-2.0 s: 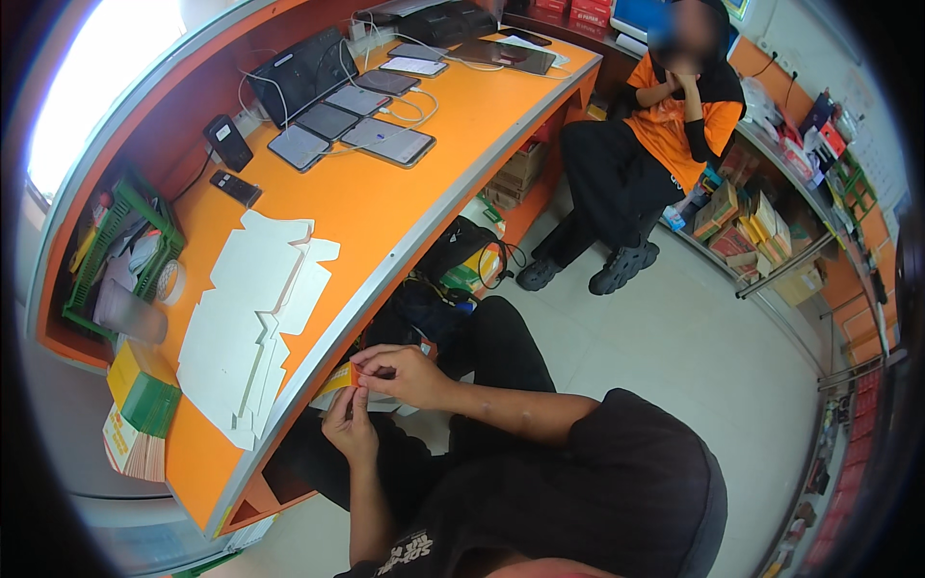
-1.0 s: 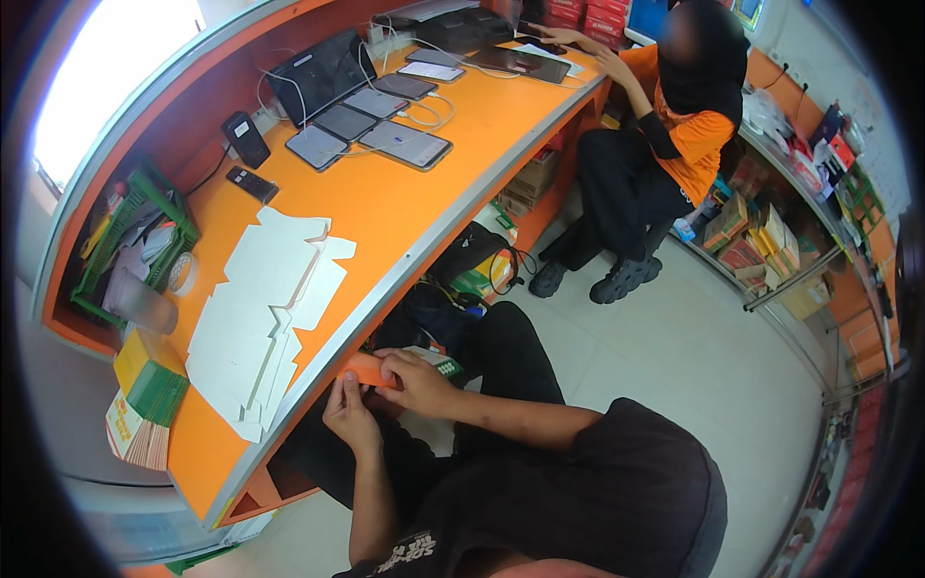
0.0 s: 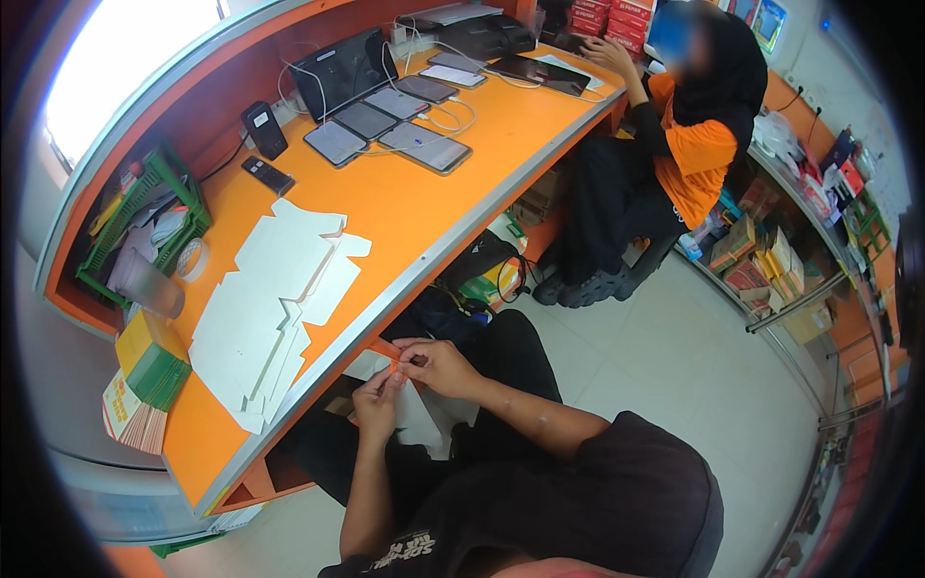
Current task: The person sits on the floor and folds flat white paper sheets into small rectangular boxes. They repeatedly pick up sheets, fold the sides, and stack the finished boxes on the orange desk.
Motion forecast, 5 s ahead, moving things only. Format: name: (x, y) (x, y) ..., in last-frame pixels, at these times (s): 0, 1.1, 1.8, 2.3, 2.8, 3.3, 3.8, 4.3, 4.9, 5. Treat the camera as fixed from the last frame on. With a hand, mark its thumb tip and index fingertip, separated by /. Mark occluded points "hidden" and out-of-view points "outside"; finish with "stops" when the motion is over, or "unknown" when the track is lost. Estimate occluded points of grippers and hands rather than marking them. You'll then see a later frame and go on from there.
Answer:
printed paper food box: (396, 387) (391, 383) (406, 380) (390, 377) (391, 385) (387, 406) (381, 405) (381, 397) (399, 373) (411, 382)
left hand: (398, 374)/(399, 367) (381, 373)/(384, 362) (405, 376)/(412, 367) (399, 361)/(399, 363) (416, 367)/(416, 361) (415, 381)/(414, 364) (401, 382)/(410, 359) (408, 382)/(406, 360) (426, 385)/(420, 368) (397, 371)/(396, 359)
right hand: (403, 366)/(403, 362) (411, 389)/(385, 366) (420, 383)/(425, 350) (424, 379)/(424, 359) (421, 357)/(423, 355) (425, 368)/(426, 365) (417, 374)/(415, 369) (425, 367)/(417, 365) (405, 358)/(401, 342) (409, 354)/(405, 340)

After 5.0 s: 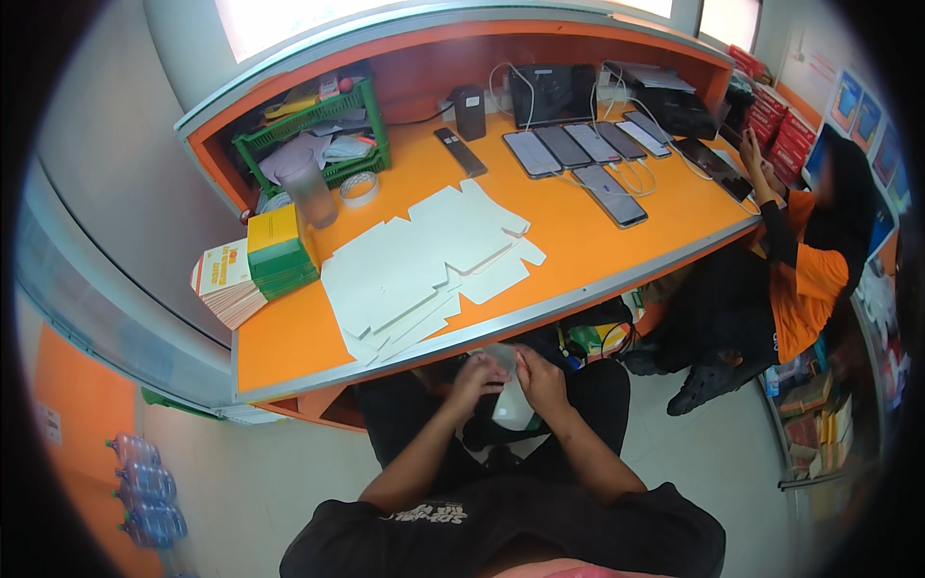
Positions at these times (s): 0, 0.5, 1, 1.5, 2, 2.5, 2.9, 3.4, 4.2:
printed paper food box: (506, 387) (501, 388) (496, 399) (486, 394) (541, 375) (501, 394) (520, 362) (515, 373) (519, 395)
left hand: (498, 372)/(501, 362) (503, 367)/(502, 358) (510, 372)/(511, 359) (506, 369)/(506, 357) (523, 428)/(537, 402) (491, 369)/(486, 370) (495, 379)/(495, 376) (491, 377)/(494, 375) (499, 374)/(499, 368)
right hand: (518, 363)/(521, 349) (521, 365)/(520, 358) (523, 367)/(519, 358) (514, 368)/(510, 360) (520, 345)/(521, 342) (510, 383)/(508, 376) (513, 376)/(515, 372) (507, 381)/(509, 375) (507, 388)/(503, 389)

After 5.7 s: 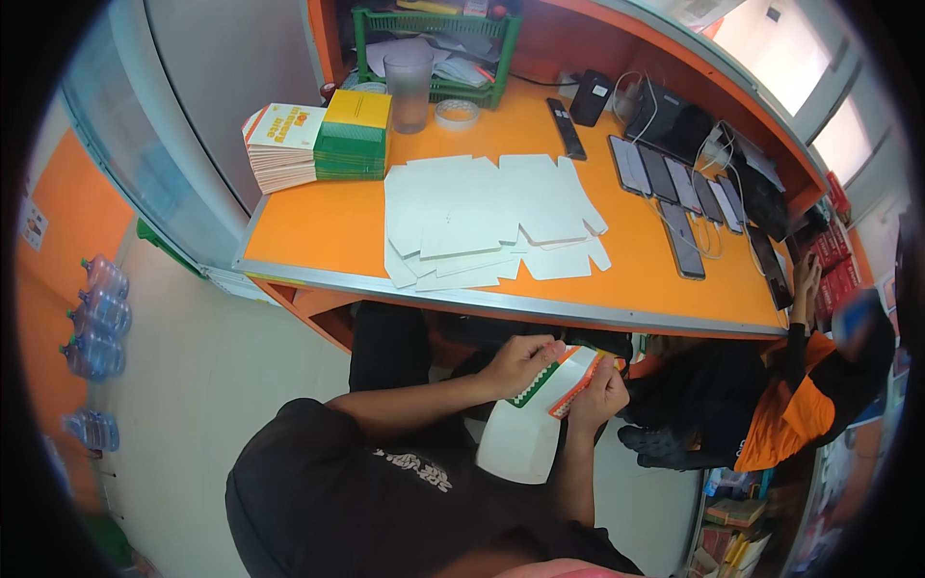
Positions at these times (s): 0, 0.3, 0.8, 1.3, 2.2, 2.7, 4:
printed paper food box: (541, 407) (540, 408) (525, 376) (439, 324) (335, 105) (323, 136) hidden
left hand: (561, 347)/(551, 361) (558, 345)/(557, 363) (472, 312)/(517, 323) (355, 200)/(430, 219) (288, 68)/(284, 65) (274, 114)/(261, 100) (282, 138)/(291, 138)
right hand: (601, 353)/(584, 370) (614, 364)/(593, 375) (572, 395)/(524, 375) (480, 412)/(499, 294) (360, 137)/(363, 65) (322, 149)/(344, 95) (302, 132)/(321, 99)

